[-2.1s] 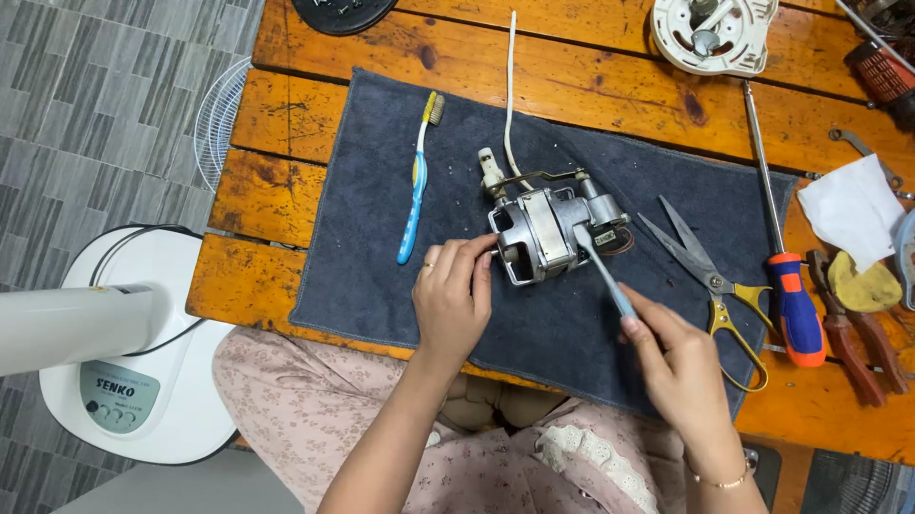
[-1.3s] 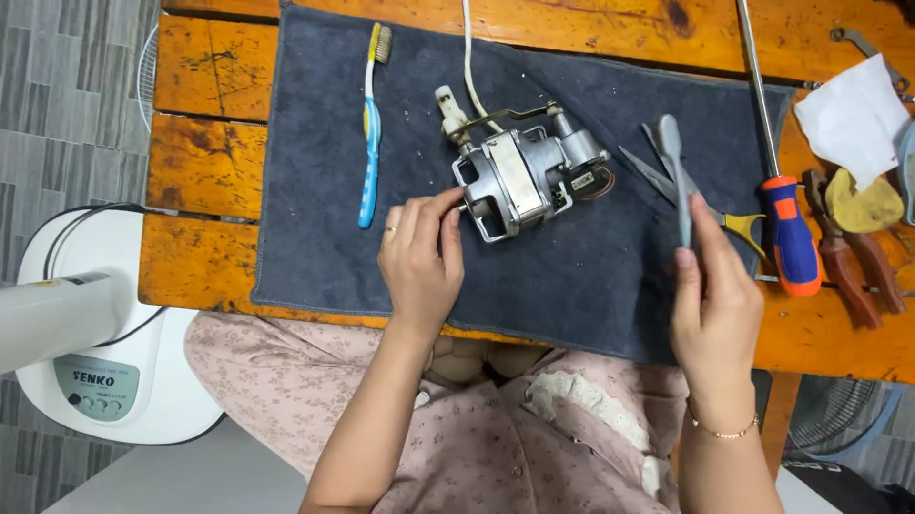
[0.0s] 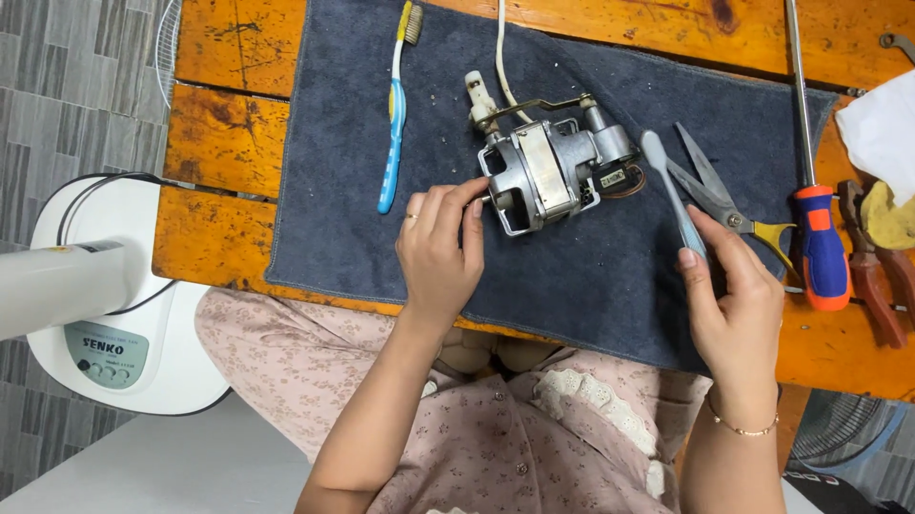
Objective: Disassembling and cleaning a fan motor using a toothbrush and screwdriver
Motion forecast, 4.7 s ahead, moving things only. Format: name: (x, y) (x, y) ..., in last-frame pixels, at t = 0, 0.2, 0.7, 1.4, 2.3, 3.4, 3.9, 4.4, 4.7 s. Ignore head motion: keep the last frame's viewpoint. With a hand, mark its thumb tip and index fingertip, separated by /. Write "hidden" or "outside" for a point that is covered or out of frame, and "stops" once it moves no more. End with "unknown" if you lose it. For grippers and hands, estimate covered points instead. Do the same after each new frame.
grey-blue toothbrush: (682, 217) (683, 211) (767, 138) stops
long screwdriver with blue and orange handle: (808, 163) (808, 163) (808, 163) (829, 166) (704, 211) (716, 306) (694, 317) (702, 310) (700, 319)
metal fan motor with white cord: (542, 171) (542, 171) (542, 171) (542, 171) (542, 171) (542, 171) (576, 150) stops
left hand: (475, 203)/(482, 182) (475, 201)/(482, 182) (450, 211)/(455, 207) (436, 194)/(436, 167) (412, 231)/(407, 224) (621, 200)/(626, 77) (610, 194)/(609, 67) (619, 185)/(602, 79) (623, 186)/(603, 80)
right hand: (688, 258)/(694, 218) (681, 261)/(698, 212) (791, 197)/(814, 141) (817, 261)/(847, 237) (740, 300)/(732, 265) (726, 420)/(721, 353) (718, 431)/(703, 367) (722, 432)/(720, 365) (721, 437)/(716, 372)

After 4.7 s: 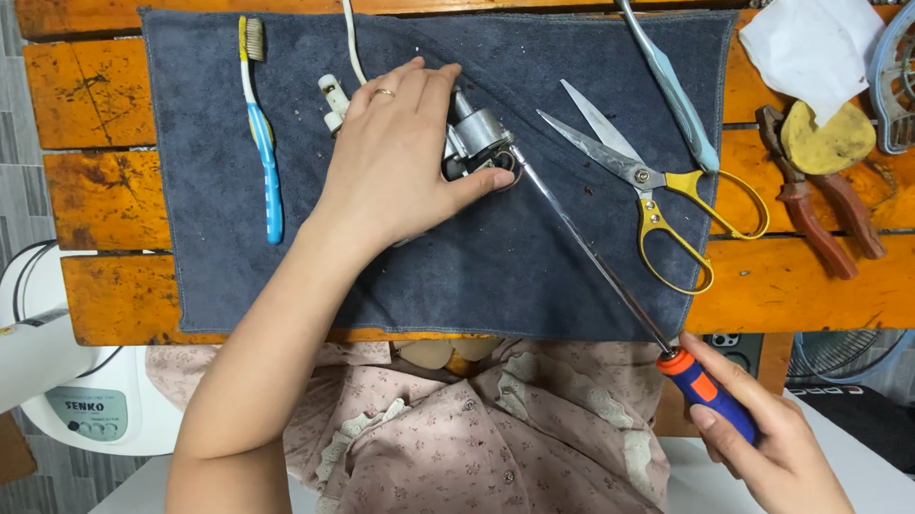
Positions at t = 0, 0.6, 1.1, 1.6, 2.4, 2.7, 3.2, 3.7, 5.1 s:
long screwdriver with blue and orange handle: (632, 303) (623, 307) (659, 277) (647, 286) (621, 284) (624, 286) (624, 282) (622, 280) (639, 255)
metal fan motor with white cord: (460, 146) (461, 144) (463, 138) (460, 137) (405, 175) stops
left hand: (507, 178)/(448, 67) (497, 181)/(448, 72) (505, 176)/(442, 60) (498, 169)/(443, 60) (495, 110)/(494, 95) (499, 121)/(498, 116) (503, 125)/(501, 117) (502, 127)/(501, 119) (495, 138)/(493, 128)
right hand: (695, 417)/(685, 344) (695, 423)/(663, 370) (739, 365)/(749, 321) (708, 383)/(712, 348) (689, 387)/(681, 354) (671, 387)/(699, 348) (667, 375)/(707, 329) (660, 389)/(688, 326) (673, 338)/(695, 306)

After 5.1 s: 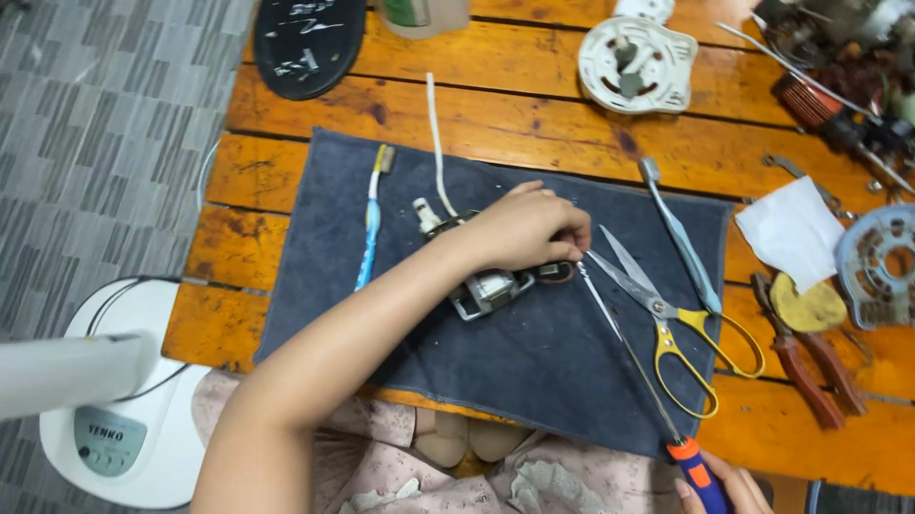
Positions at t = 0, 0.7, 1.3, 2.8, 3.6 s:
long screwdriver with blue and orange handle: (652, 395) (452, 266) (133, 89) (199, 86) (300, 68)
left hand: (573, 259)/(572, 253) (442, 179)/(445, 163) (322, 211)/(321, 203) (309, 201)/(307, 198) (312, 202)/(314, 197)
right hand: (679, 486)/(701, 457) (514, 389)/(494, 319) (224, 157)/(182, 195) (281, 191)/(213, 161) (348, 208)/(305, 134)

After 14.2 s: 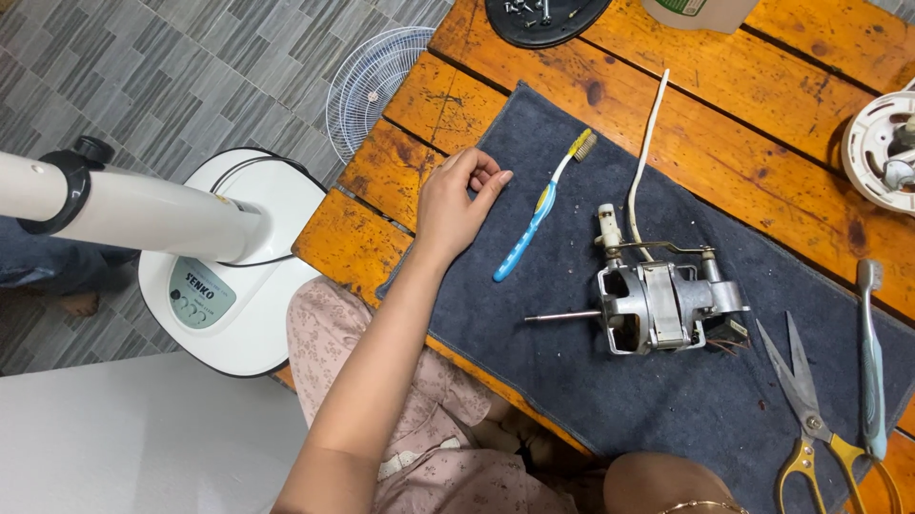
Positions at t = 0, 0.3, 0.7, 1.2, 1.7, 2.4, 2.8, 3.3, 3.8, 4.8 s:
long screwdriver with blue and orange handle: hidden hidden hidden hidden (815, 477) (803, 359) (774, 359) (798, 375) (838, 384) (746, 431)
small black capacitor with wires: (726, 333) (726, 333) (726, 333) (726, 333) (726, 333) (726, 333) (726, 333) (734, 334) (739, 343) (751, 365)
left hand: (508, 178)/(494, 179) (508, 177)/(496, 177) (510, 168)/(504, 166) (508, 166)/(506, 159) (499, 161)/(505, 156) (498, 172)/(507, 131) (554, 202)/(565, 167) (746, 311)/(742, 295) (755, 333)/(757, 326) (632, 323)/(631, 318)

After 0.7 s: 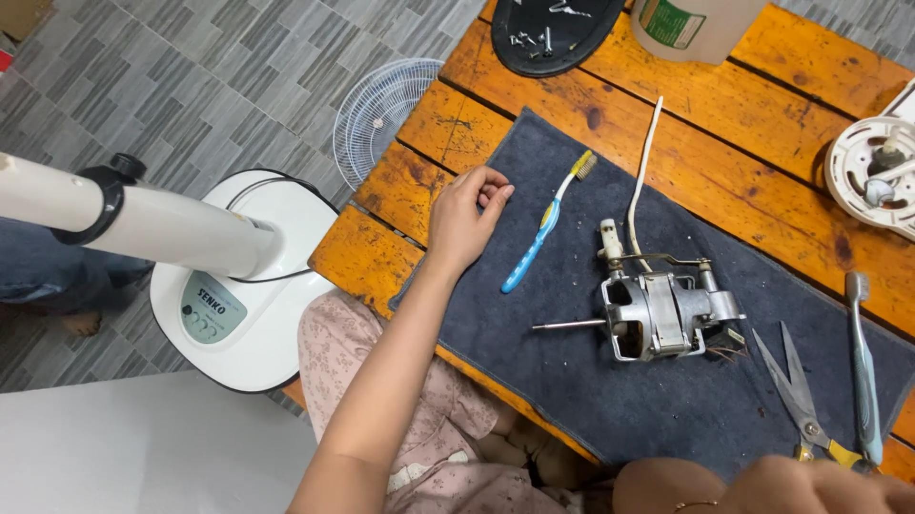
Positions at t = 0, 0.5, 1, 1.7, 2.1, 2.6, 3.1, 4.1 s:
long screwdriver with blue and orange handle: hidden hidden (807, 487) (791, 373) (763, 374) (786, 389) (825, 397) (741, 447)
small black capacitor with wires: (725, 341) (725, 341) (725, 341) (725, 341) (725, 341) (725, 349) (729, 357) (740, 376)
left hand: (510, 192)/(503, 190) (507, 190)/(505, 184) (499, 186)/(505, 181) (499, 196)/(507, 159) (551, 223)/(561, 192) (735, 326)/(730, 312) (744, 348)/(745, 341) (627, 337)/(626, 332)

